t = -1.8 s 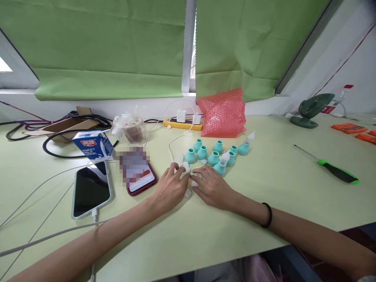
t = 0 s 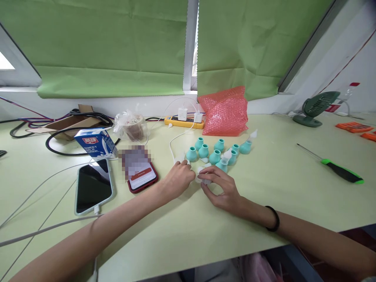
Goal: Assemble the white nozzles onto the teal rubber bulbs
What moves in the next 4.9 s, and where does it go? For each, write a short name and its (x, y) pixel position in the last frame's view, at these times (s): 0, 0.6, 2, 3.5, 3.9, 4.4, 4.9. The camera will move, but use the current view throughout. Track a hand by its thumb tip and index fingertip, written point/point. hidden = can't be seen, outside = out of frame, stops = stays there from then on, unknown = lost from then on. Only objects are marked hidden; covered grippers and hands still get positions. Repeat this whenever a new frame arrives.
clear plastic connector: (205, 179) (204, 181) (204, 182) (202, 195) (203, 192) (204, 193) (187, 164)
left hand: (187, 176)/(188, 182) (200, 181)/(203, 181) (196, 184)/(203, 179) (203, 185)/(198, 190) (201, 186)/(200, 184) (206, 192)/(201, 187) (184, 161)/(188, 157)
right hand: (205, 184)/(199, 180) (203, 188)/(203, 178) (203, 190)/(209, 182) (202, 201)/(211, 198) (203, 198)/(205, 191) (203, 201)/(204, 189) (196, 160)/(191, 142)

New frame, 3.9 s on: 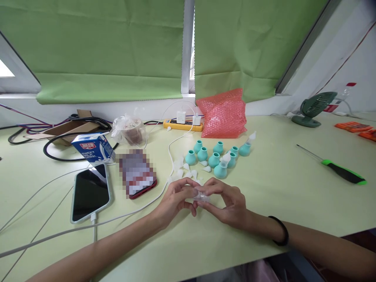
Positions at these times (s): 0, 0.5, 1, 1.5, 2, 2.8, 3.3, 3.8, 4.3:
teal rubber bulb: (191, 158) (191, 158) (191, 158) (190, 159) (208, 189) (209, 199) (212, 227) (219, 199) (219, 198)
clear plastic connector: (201, 197) (202, 199) (185, 168) (185, 175) (186, 179) (192, 196) (196, 232) (205, 192) (203, 191)
white nozzle tip: hidden hidden hidden hidden hidden hidden hidden (195, 168) (190, 185)
left hand: (200, 191)/(199, 189) (204, 198)/(200, 192) (182, 165)/(186, 162) (190, 179)/(189, 168) (190, 183)/(191, 178) (193, 199)/(197, 195) (197, 175)/(202, 170) (199, 172)/(199, 167) (195, 194)/(202, 184)
right hand: (202, 204)/(204, 196) (202, 206)/(203, 194) (194, 164)/(189, 146) (192, 163)/(192, 158) (200, 192)/(202, 183) (198, 206)/(197, 201) (203, 253)/(198, 239) (206, 207)/(205, 204) (204, 203)/(201, 189)

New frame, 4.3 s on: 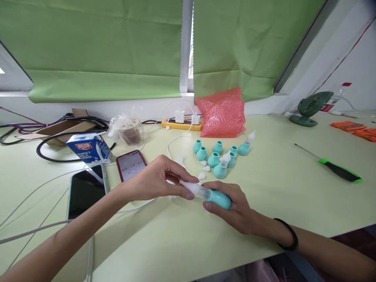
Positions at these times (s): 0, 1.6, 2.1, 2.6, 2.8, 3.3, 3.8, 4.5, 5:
teal rubber bulb: (220, 200) (217, 173) (185, 145) (185, 147) stops
clear plastic connector: (203, 193) (206, 156) hidden hidden hidden (185, 140) stops
white nozzle tip: (190, 187) (197, 143) hidden hidden hidden (186, 136) stops
clear plastic connector: hidden (188, 189) (188, 189) (188, 189) (188, 189) (189, 191) (189, 194) (180, 207) (190, 204)
left hand: (195, 197)/(203, 185) (207, 149)/(204, 151) (189, 132)/(183, 138) (189, 134)/(185, 139) (189, 135)/(185, 138) (185, 167)/(187, 166) (185, 181)/(182, 183) (182, 189)/(184, 189) (181, 188)/(183, 186)
right hand: (205, 204)/(202, 190) (232, 187)/(228, 167) (213, 200)/(211, 190) (203, 200)/(200, 192) (196, 204)/(189, 192) (193, 199)/(188, 193) (196, 203)/(192, 198) (197, 205)/(182, 198) (187, 217)/(177, 205)

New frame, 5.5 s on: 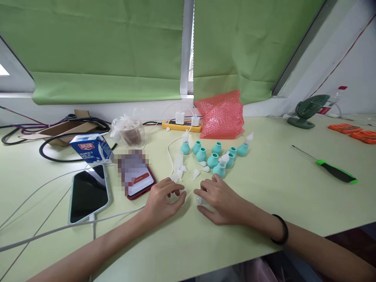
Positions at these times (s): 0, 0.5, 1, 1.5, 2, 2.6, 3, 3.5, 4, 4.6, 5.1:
teal rubber bulb: (213, 161) (213, 161) (213, 161) (213, 161) (213, 161) (213, 161) (213, 161) (213, 161) (213, 161) (205, 156) (185, 215)
clear plastic connector: (199, 200) (200, 198) (199, 188) (196, 190) (195, 193) (195, 195) (195, 192) (195, 199) (195, 200) (194, 194) (181, 180)
left hand: (183, 192)/(187, 191) (185, 195)/(188, 194) (185, 194)/(187, 194) (186, 193)/(187, 193) (188, 196)/(192, 192) (185, 205)/(194, 194) (189, 196)/(195, 185) (193, 199)/(197, 193) (194, 201)/(195, 198) (191, 193)/(193, 192) (178, 175)/(184, 175)
right hand: (199, 207)/(198, 197) (199, 201)/(196, 194) (198, 193)/(195, 186) (197, 195)/(199, 182) (196, 198)/(198, 185) (194, 198)/(202, 187) (196, 197)/(203, 184) (202, 212)/(201, 192) (212, 154)/(219, 151) (210, 156)/(210, 152) (189, 226)/(182, 209)

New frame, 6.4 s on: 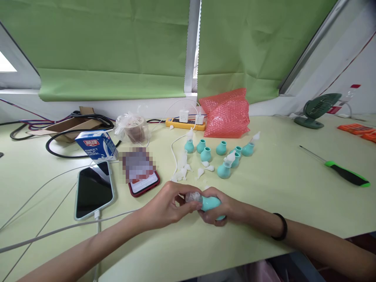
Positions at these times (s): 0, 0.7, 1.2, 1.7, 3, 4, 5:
teal rubber bulb: (213, 206) (215, 214) (217, 214) (217, 202) (222, 212) (216, 139) (215, 143)
clear plastic connector: (195, 200) (205, 206) (207, 204) (209, 192) (212, 198) (219, 132) (217, 135)
white nozzle tip: hidden hidden hidden (202, 181) (204, 188) (222, 125) (219, 130)
left hand: (203, 205)/(210, 205) (188, 157)/(189, 150) (188, 169)/(190, 171) (204, 175)/(201, 174) (206, 188)/(207, 186) (172, 200)/(182, 202) (183, 173)/(191, 161)
right hand: (202, 220)/(203, 215) (205, 219)/(209, 223) (205, 217)/(208, 220) (207, 201)/(205, 203) (209, 205)/(216, 215) (217, 133)/(220, 131) (204, 191)/(200, 184)

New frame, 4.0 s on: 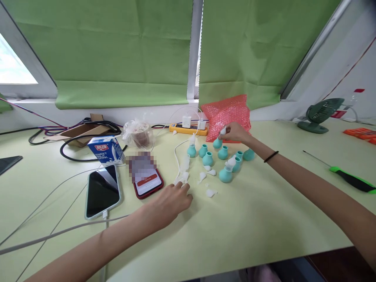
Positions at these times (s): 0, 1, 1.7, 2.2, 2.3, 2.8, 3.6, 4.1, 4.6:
translucent white plastic insert: hidden hidden (182, 181) (194, 194) (197, 197) (204, 203) (200, 202) stops
left hand: (176, 201)/(185, 204) (186, 176)/(193, 165) (187, 178)/(194, 172) (191, 198)/(197, 193) (192, 202)/(199, 194) (202, 208)/(205, 202) (201, 207)/(203, 201) (200, 207)/(203, 207) (200, 207)/(203, 206)
right hand: (219, 138)/(222, 136) (207, 194)/(202, 187) (211, 190)/(204, 183) (213, 192)/(205, 184) (214, 192)/(206, 186) (211, 197)/(208, 198) (209, 208)/(205, 212) (210, 207)/(206, 210) (210, 211)/(206, 214)

